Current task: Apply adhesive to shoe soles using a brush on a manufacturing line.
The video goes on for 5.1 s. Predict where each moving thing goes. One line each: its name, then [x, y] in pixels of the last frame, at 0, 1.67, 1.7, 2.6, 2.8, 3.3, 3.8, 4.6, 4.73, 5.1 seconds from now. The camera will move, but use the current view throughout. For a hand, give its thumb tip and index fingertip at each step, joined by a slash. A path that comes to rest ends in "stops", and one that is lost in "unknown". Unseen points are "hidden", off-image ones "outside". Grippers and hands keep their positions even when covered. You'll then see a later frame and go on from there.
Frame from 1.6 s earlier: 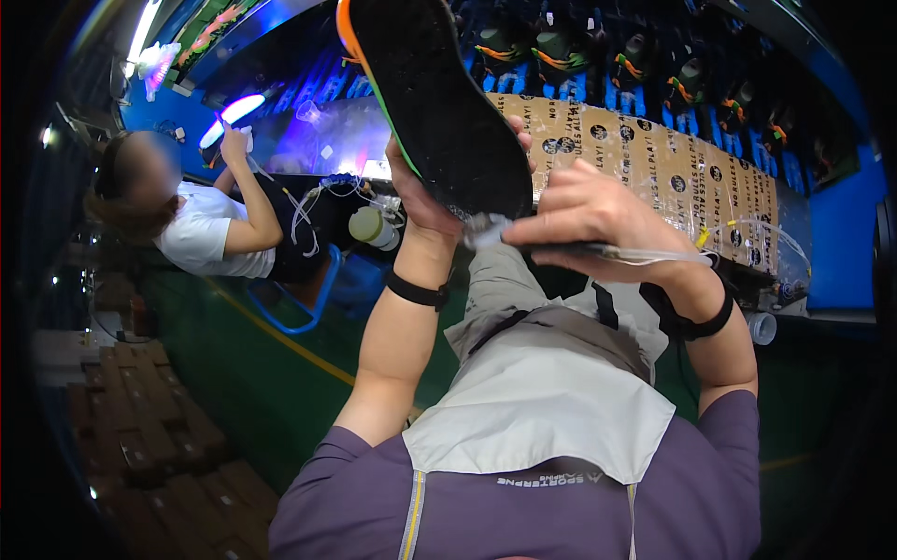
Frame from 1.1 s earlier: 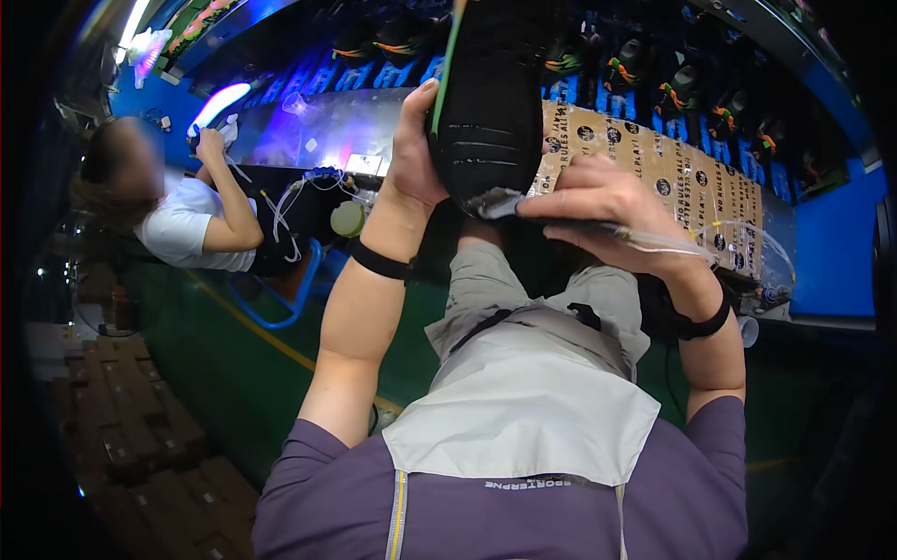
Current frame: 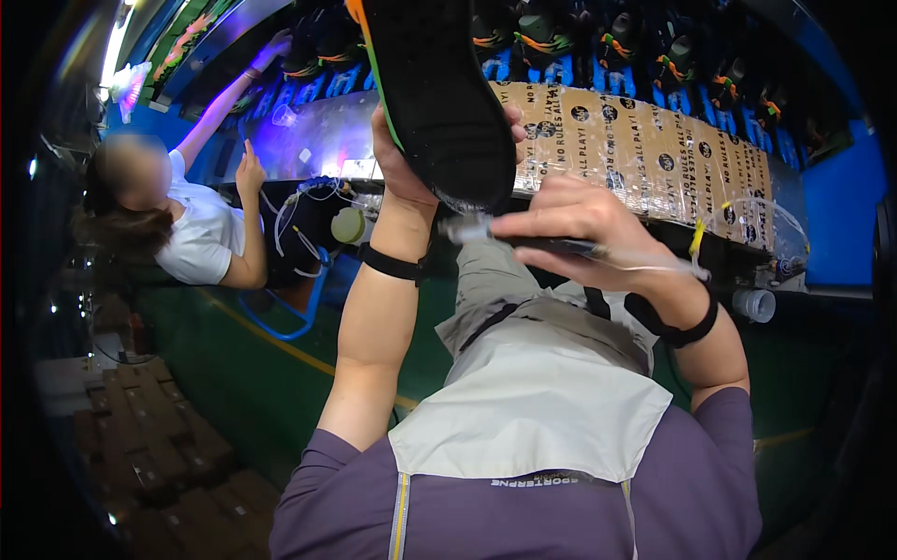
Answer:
glue brush with feed tube: [526, 238] [614, 160] [625, 140] [562, 228] [599, 139] [621, 154] [618, 154] [622, 175] stops
black sole with orange heel: [440, 95] [514, 144] [514, 143] [507, 157] [465, 146] [413, 72] outside outside hidden hidden
left hand: [363, 102]/[492, 83] [469, 117]/[514, 126] [469, 120]/[514, 128] [466, 154]/[518, 149] [420, 160]/[483, 141] [318, 81]/[411, 51] outside [253, 10]/outside [214, 16]/[199, 3] [215, 3]/[205, 9]
right hand: [524, 243]/[507, 219] [616, 168]/[607, 140] [621, 156]/[613, 131] [547, 249]/[525, 220] [589, 159]/[581, 132] [622, 160]/[622, 145] [615, 161]/[615, 143] [618, 183]/[623, 168] [620, 185]/[624, 171] [623, 182]/[625, 164]

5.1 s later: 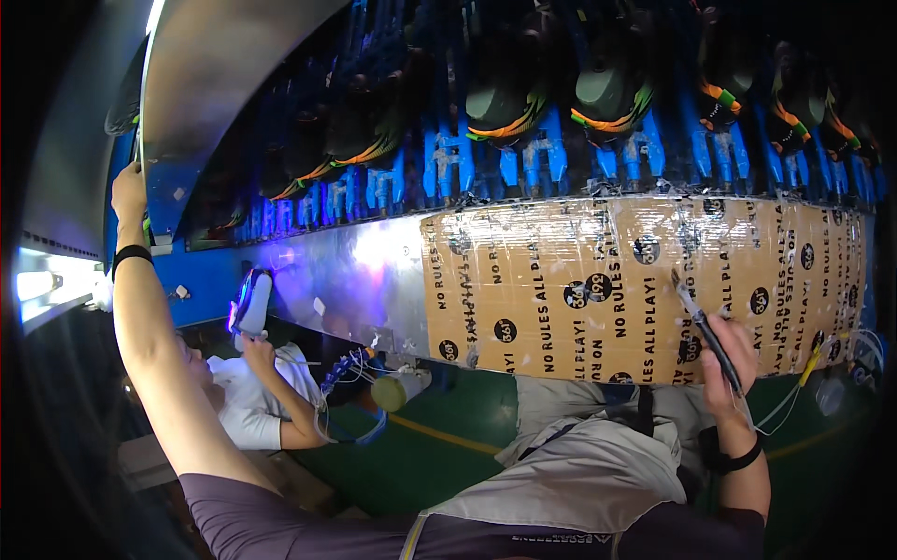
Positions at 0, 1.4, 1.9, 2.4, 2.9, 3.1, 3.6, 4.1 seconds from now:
glue brush with feed tube: [708, 332] [601, 435] [574, 435] [559, 477] [529, 499] [550, 499] [519, 546] [501, 557]
black sole with orange heel: [126, 105] [526, 403] [563, 408] [544, 399] [554, 427] [542, 428] [484, 438] [382, 449]
left hand: [144, 162]/[140, 168] [441, 398]/[531, 371] [484, 401]/[554, 364] [468, 395]/[538, 356] [469, 420]/[543, 377] [454, 419]/[534, 382] [406, 423]/[453, 410] [319, 445]/[394, 418]
right hand: [706, 351]/[713, 317] [588, 441]/[577, 420] [553, 442]/[545, 420] [553, 481]/[547, 463] [522, 502]/[502, 494] [532, 508]/[513, 492] [507, 548]/[487, 544] [496, 553]/[471, 556]

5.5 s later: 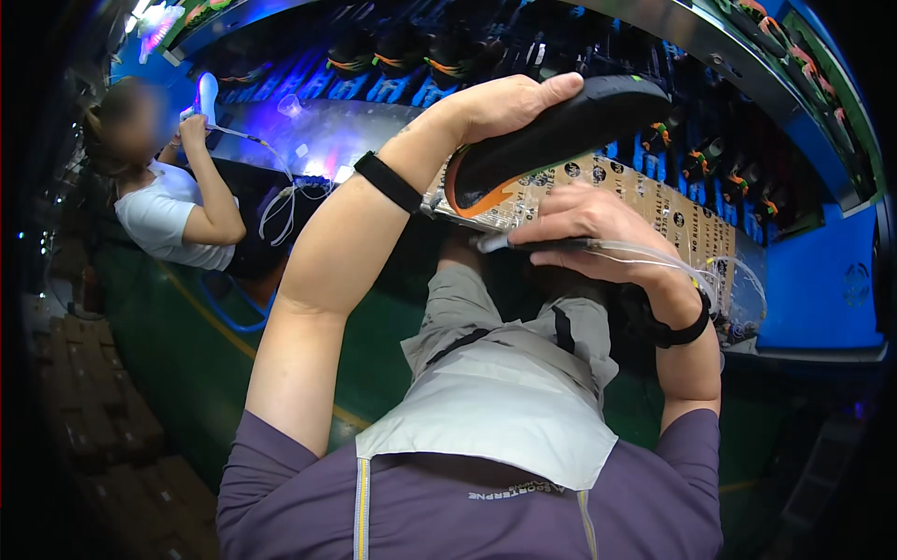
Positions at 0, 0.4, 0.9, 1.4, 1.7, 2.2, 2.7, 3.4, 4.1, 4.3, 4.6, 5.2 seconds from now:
glue brush with feed tube: [544, 244] [593, 192] [546, 197] [507, 233] [543, 166] [518, 164] [514, 182] [482, 242] [523, 235] [527, 271] [534, 252] [544, 236]
black sole with orange heel: [554, 137] [435, 145] [477, 230] [488, 202] [493, 202] [491, 201] [476, 185] [448, 140] [447, 105] [473, 120] [508, 130] [529, 140]
left hand: [577, 84]/[559, 125] [364, 116]/[424, 101] [446, 229]/[492, 227] [454, 210]/[494, 200] [461, 201]/[515, 190] [449, 200]/[501, 186] [438, 185]/[494, 170] [408, 162]/[485, 145] [390, 116]/[488, 101] [406, 99]/[505, 96] [454, 90]/[522, 109] [494, 107]/[526, 122]
right hand: [537, 250]/[514, 226] [585, 196]/[579, 185] [530, 195]/[528, 191] [496, 237]/[499, 231] [532, 167]/[531, 151] [508, 168]/[509, 150] [494, 189]/[492, 159] [478, 252]/[462, 233] [512, 263]/[500, 230] [518, 294]/[496, 269] [529, 273]/[508, 246] [535, 253]/[518, 226]

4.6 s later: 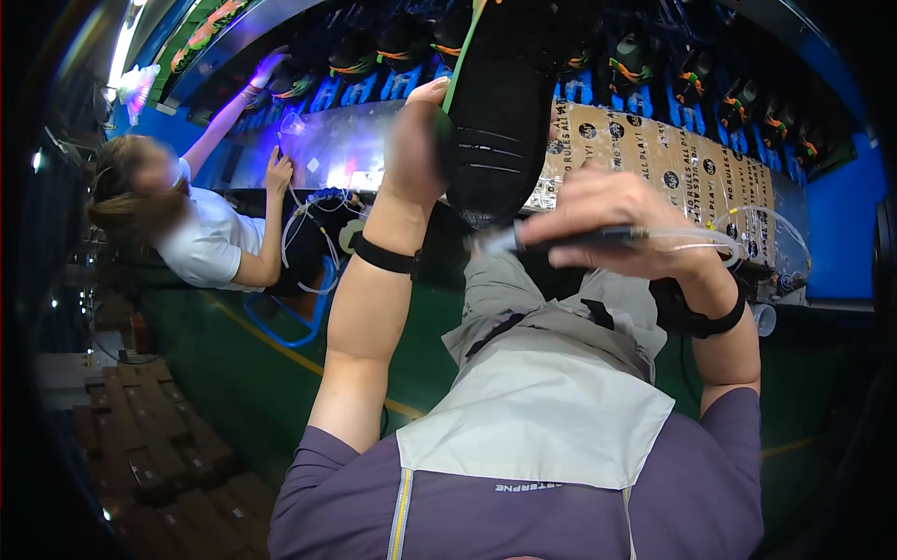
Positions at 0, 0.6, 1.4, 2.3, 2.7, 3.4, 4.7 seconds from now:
glue brush with feed tube: [558, 238] [568, 216] [606, 151] [627, 203] [634, 129] [606, 171] [655, 161]
black sole with orange heel: [507, 105] [533, 112] [526, 151] [526, 142] [562, 182] [492, 149] outside
left hand: [436, 75]/[519, 78] [487, 82]/[526, 91] [482, 146]/[534, 135] [502, 148]/[522, 120] [533, 183]/[560, 154] [463, 151]/[516, 133] outside
right hand: [557, 261]/[527, 236] [561, 236]/[537, 210] [599, 164]/[583, 146] [618, 207]/[608, 199] [634, 130]/[616, 119] [603, 180]/[585, 160] [655, 165]/[659, 149]

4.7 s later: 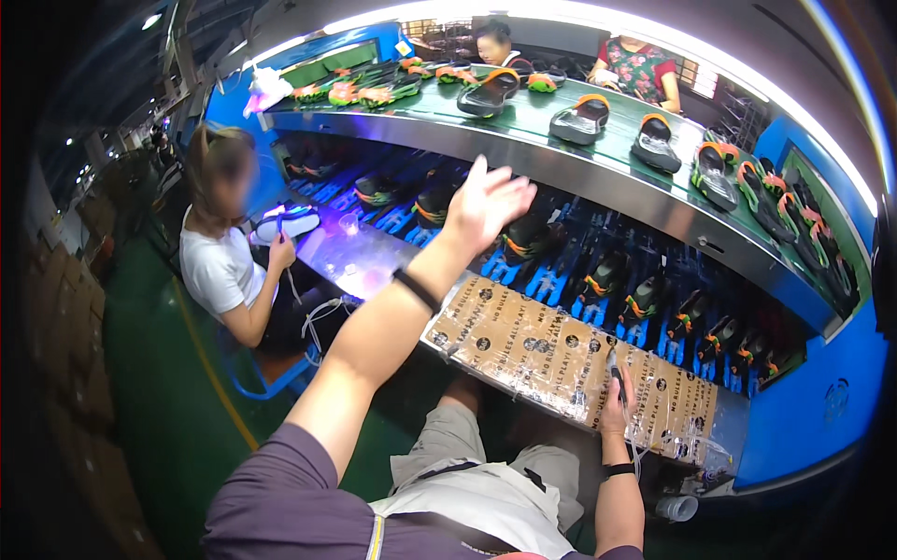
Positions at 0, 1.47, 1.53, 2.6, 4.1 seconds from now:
glue brush with feed tube: [617, 378] hidden hidden [583, 380] [599, 375]
left hand: [480, 160]/[508, 170] [362, 520]/[362, 522] [361, 522]/[362, 523] [344, 520]/[338, 521] [460, 93]/[453, 76]

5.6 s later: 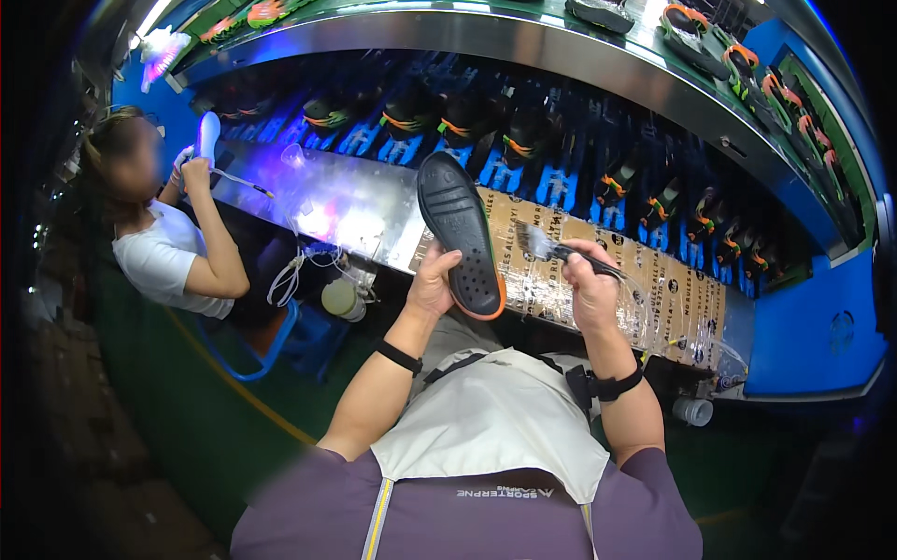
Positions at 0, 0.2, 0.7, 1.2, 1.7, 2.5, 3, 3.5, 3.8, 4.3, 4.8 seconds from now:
glue brush with feed tube: [569, 255] [549, 242] [529, 218] [524, 281] [511, 241] [486, 279] [480, 265] [504, 240] [505, 247] [507, 241] [564, 236]
black sole with orange heel: [461, 235] [476, 249] [498, 263] [477, 242] [494, 258] [445, 206] [413, 164] [473, 146] [529, 156] [533, 183] [421, 204]
left hand: [461, 253]/[464, 223] [446, 245]/[489, 230] [451, 239]/[506, 235] [434, 223]/[485, 217] [449, 228]/[507, 223] [404, 190]/[463, 181] [367, 148]/[453, 145] [397, 95]/[482, 97] [502, 95]/[542, 123] [553, 136]/[533, 180] [355, 178]/[419, 179]
right hand: [573, 255]/[568, 242] [544, 245]/[538, 232] [522, 217]/[517, 209] [512, 287]/[508, 271] [505, 247]/[496, 227] [478, 288]/[465, 265] [474, 284]/[466, 258] [495, 262]/[484, 234] [492, 262]/[482, 240] [493, 257]/[481, 235] [558, 237]/[552, 225]

